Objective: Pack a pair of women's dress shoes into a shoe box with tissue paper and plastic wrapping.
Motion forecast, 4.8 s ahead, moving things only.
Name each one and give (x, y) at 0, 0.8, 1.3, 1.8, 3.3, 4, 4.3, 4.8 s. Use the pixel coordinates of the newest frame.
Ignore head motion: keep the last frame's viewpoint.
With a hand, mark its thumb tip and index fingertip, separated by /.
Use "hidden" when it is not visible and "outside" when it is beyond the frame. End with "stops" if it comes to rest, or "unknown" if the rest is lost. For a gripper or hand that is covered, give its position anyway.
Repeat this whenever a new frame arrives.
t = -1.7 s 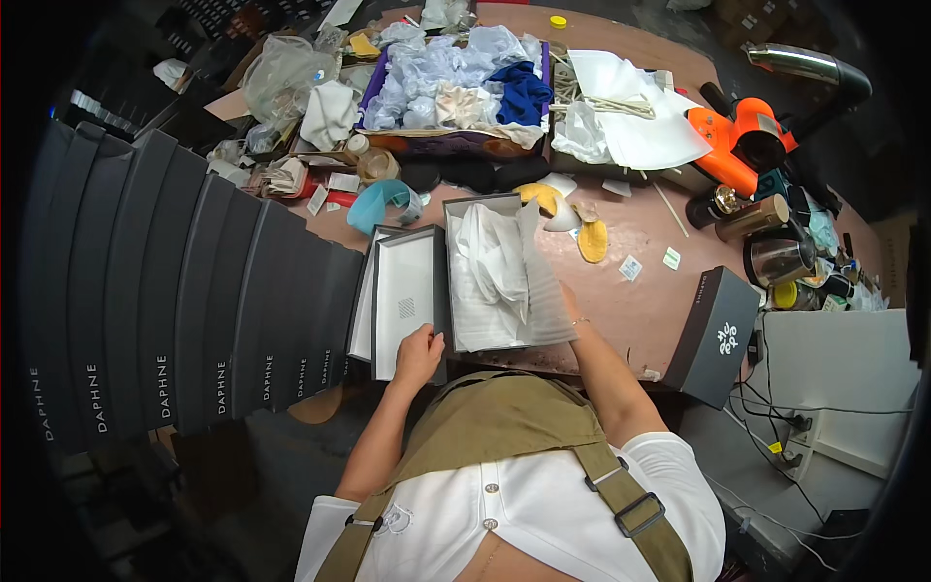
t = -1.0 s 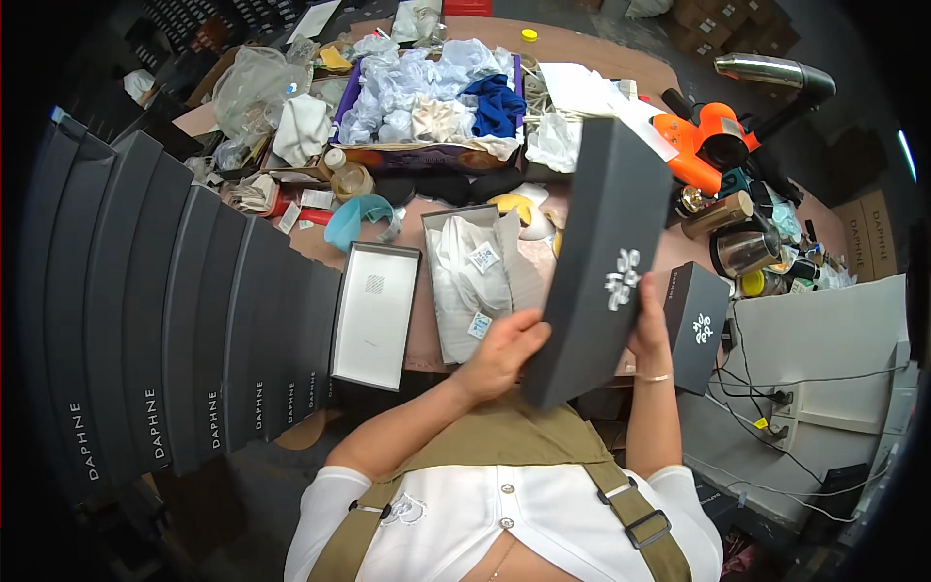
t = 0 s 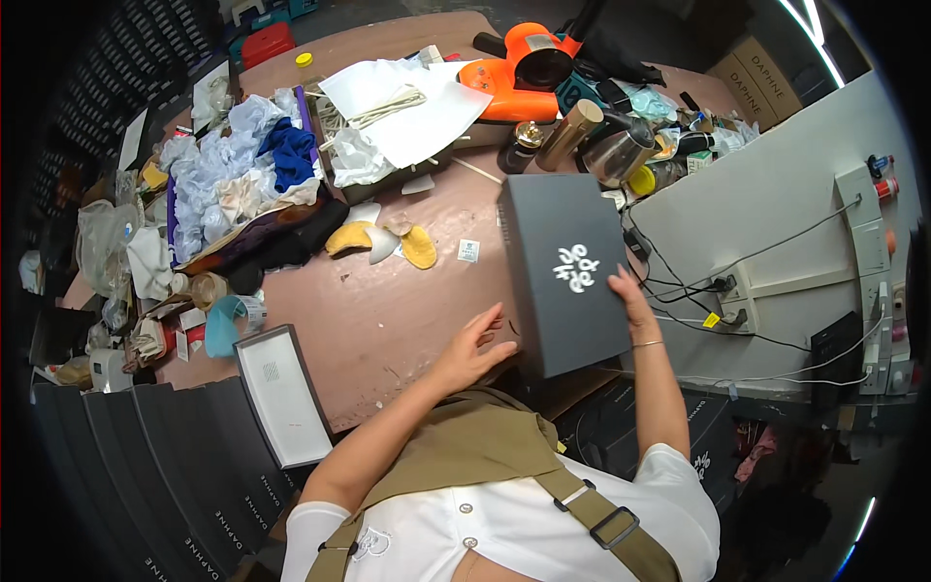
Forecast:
dark gray shoe box lid: (284, 397) (284, 397) (321, 427) (372, 64) (393, 83) stops
dark gray shoe box: hidden hidden hidden hidden hidden (351, 395) (354, 380) (357, 350)
dark gray shoe box lid: hidden hidden hidden hidden hidden (313, 373) (325, 351) (349, 342)
blue strip of barcode labels: (233, 323) (233, 323) (233, 323) (233, 323) (272, 337) (288, 292) stops
left hand: (507, 346)/(498, 305) (458, 323)/(452, 312) (359, 499)/(360, 494) (378, 463)/(378, 459) (266, 520)/(216, 491) (296, 410)/(309, 374) (310, 391)/(330, 367) (341, 398)/(338, 385)
right hand: (607, 278)/(597, 257) (476, 296)/(467, 273) (363, 421)/(359, 416) (370, 83)/(374, 75) unknown

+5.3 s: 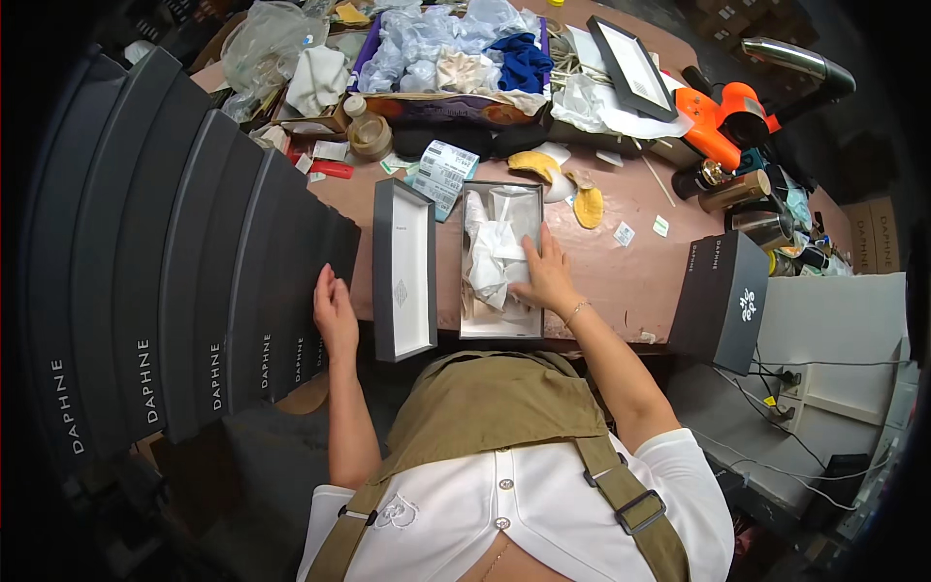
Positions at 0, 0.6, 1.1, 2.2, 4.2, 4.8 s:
beige slingback dress shoe: hidden hidden (527, 276) (543, 255) (390, 248) (390, 248)
beige slingback dress shoe: hidden hidden (473, 230) (473, 230) (490, 289) (485, 288)
white tissue paper: (493, 262) (468, 262) (389, 246) hidden hidden hidden
translucent white wrapping sheet: (514, 218) (514, 218) (517, 218) (368, 239) (354, 260) (354, 260)
white tissue paper: hidden hidden hidden (548, 257) (387, 230) (387, 230)
white tissue paper: hidden hidden (474, 200) (474, 200) (478, 241) (488, 241)
left hand: (341, 283)/(329, 266) (427, 240)/(428, 234) (380, 256)/(371, 237) (247, 245)/(268, 235) (484, 267)/(486, 260) (464, 253)/(487, 257)
right hand: (520, 279)/(529, 238) (502, 265)/(504, 226) (533, 240)/(531, 217) (602, 271)/(592, 257) (498, 269)/(497, 257) (518, 248)/(520, 252)

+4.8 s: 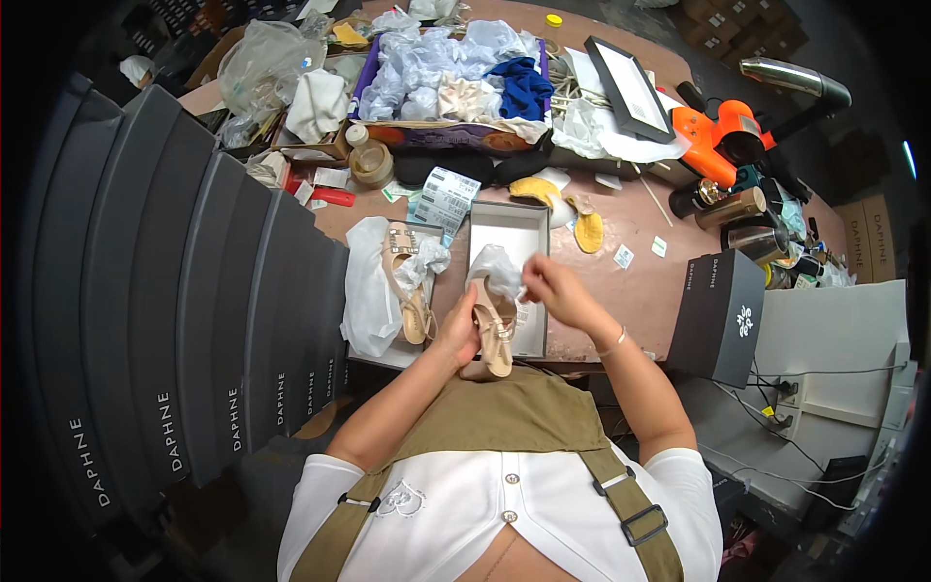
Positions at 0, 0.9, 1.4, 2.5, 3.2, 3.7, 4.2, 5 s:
beige slingback dress shoe: (406, 284) (406, 284) (386, 272) (375, 275) (418, 282) (435, 294) (466, 277) (445, 297)
beige slingback dress shoe: (493, 317) (446, 285) (494, 280) (505, 274) (516, 283) (507, 273) stops
white tissue paper: (423, 263) (423, 263) (390, 282) (328, 245) hidden hidden hidden hidden
white tissue paper: (496, 272) (495, 298) (495, 298) hidden hidden hidden hidden hidden
left hand: (472, 283)/(493, 285) (411, 272)/(451, 271) (404, 288)/(380, 273) (366, 317)/(374, 289) (403, 320)/(432, 295) (413, 307)/(427, 303) (390, 302)/(378, 299) (426, 240)/(465, 232)
right hand: (525, 279)/(527, 282) (493, 304)/(494, 267) (496, 320)/(504, 287) (537, 302)/(505, 281) (515, 310)/(527, 283) (465, 336)/(459, 315) (494, 343)/(494, 315) (562, 222)/(575, 202)

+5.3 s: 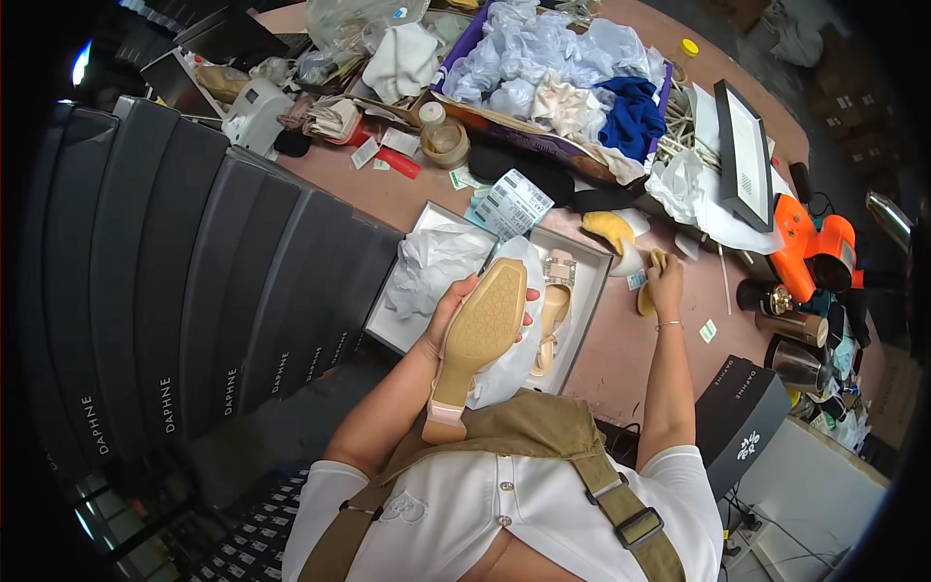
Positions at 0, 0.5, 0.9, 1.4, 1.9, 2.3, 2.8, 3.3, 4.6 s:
beige slingback dress shoe: (476, 340) (446, 336) (432, 335) (432, 337) (447, 340) (440, 344) (464, 363) (465, 344) (448, 342)
yellow cleaning pad: (650, 285) (516, 253) (445, 151) (427, 120) (549, 174) (419, 140) (470, 308) (500, 288) (410, 380)
small clear plastic bottle: (441, 134) (441, 134) (441, 134) (436, 136) (512, 129) (435, 147) (440, 134) stops
left hand: (470, 273)/(517, 267) (421, 274)/(466, 269) (397, 283)/(441, 274) (397, 287)/(440, 277) (417, 289)/(458, 281) (394, 292)/(437, 279) (451, 301)/(491, 298) (456, 298)/(495, 291) (435, 297)/(482, 294)
right hand: (647, 264)/(657, 256) (531, 218)/(509, 216) (457, 139)/(451, 117) (448, 135)/(437, 103) (567, 157)/(582, 148) (454, 134)/(448, 110) (496, 319)/(489, 305) (468, 384)/(462, 373) (445, 357)/(439, 342)

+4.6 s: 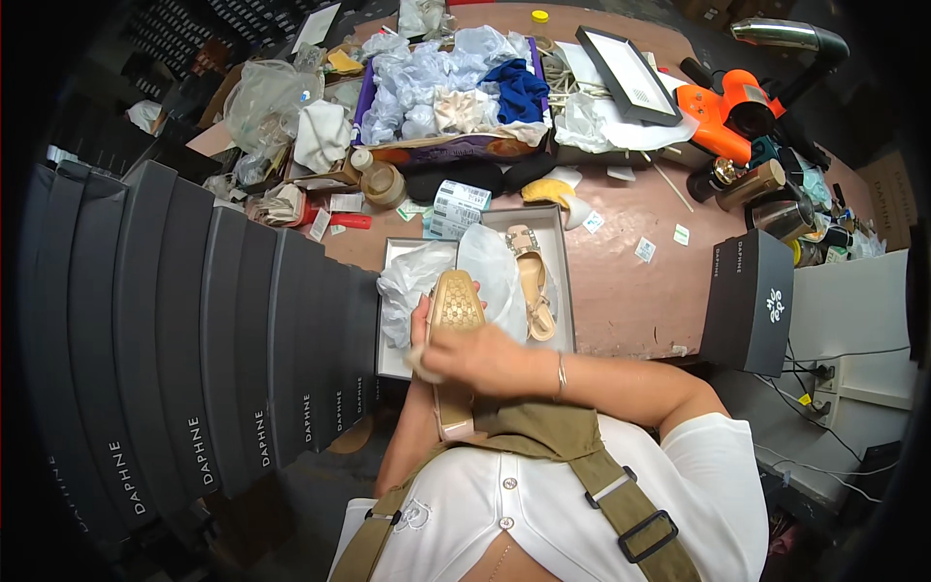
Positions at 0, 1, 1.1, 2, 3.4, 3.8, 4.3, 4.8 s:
beige slingback dress shoe: (454, 346) (419, 304) stops
beige slingback dress shoe: (531, 282) (528, 274) (522, 274) (494, 344) (485, 339) (440, 321) (465, 310) (494, 302)
translucent white wrapping sheet: (495, 284) (495, 284) (495, 284) (495, 284) (495, 284) (495, 284) (524, 302) (532, 263)
yellow cleaning pad: (422, 362) (586, 346) (593, 351) (511, 250) (496, 343) (561, 193) (588, 206) (588, 206)
left hand: (421, 297)/(461, 280) (551, 296)/(530, 268) (542, 293)/(514, 266) (479, 297)/(529, 300) (452, 297)/(500, 294) (391, 286)/(440, 264) (445, 271)/(455, 256) (496, 269)/(487, 249)
right hand: (450, 342)/(437, 327) (572, 322)/(571, 316) (582, 326)/(580, 320) (494, 234)/(487, 221) (514, 357)/(513, 344) (543, 246)/(545, 195) (507, 366)/(529, 357) (526, 202)/(528, 195)

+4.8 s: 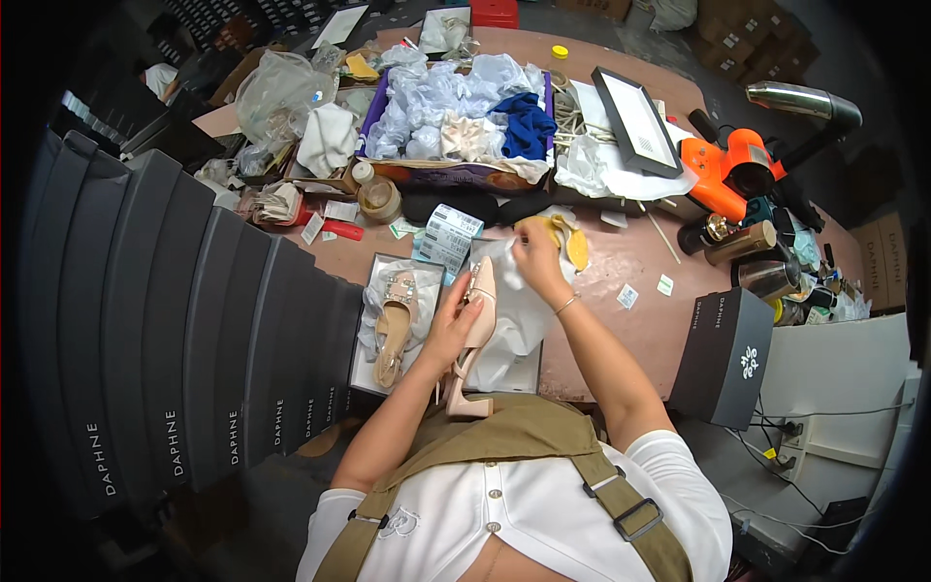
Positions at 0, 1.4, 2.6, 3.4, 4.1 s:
beige slingback dress shoe: (473, 332) (508, 314) stops
translucent white wrapping sheet: (515, 298) (533, 294) stops
white tissue paper: hidden (493, 350) (434, 274) (503, 351) (495, 358)
left hand: (479, 301)/(473, 279) (404, 330)/(392, 315) (431, 277)/(442, 276) (408, 343)/(409, 338) (408, 324)/(410, 326)
right hand: (517, 237)/(520, 231) (584, 347)/(585, 351) (501, 361)/(493, 336) (590, 346)/(592, 346) (608, 359)/(612, 334)

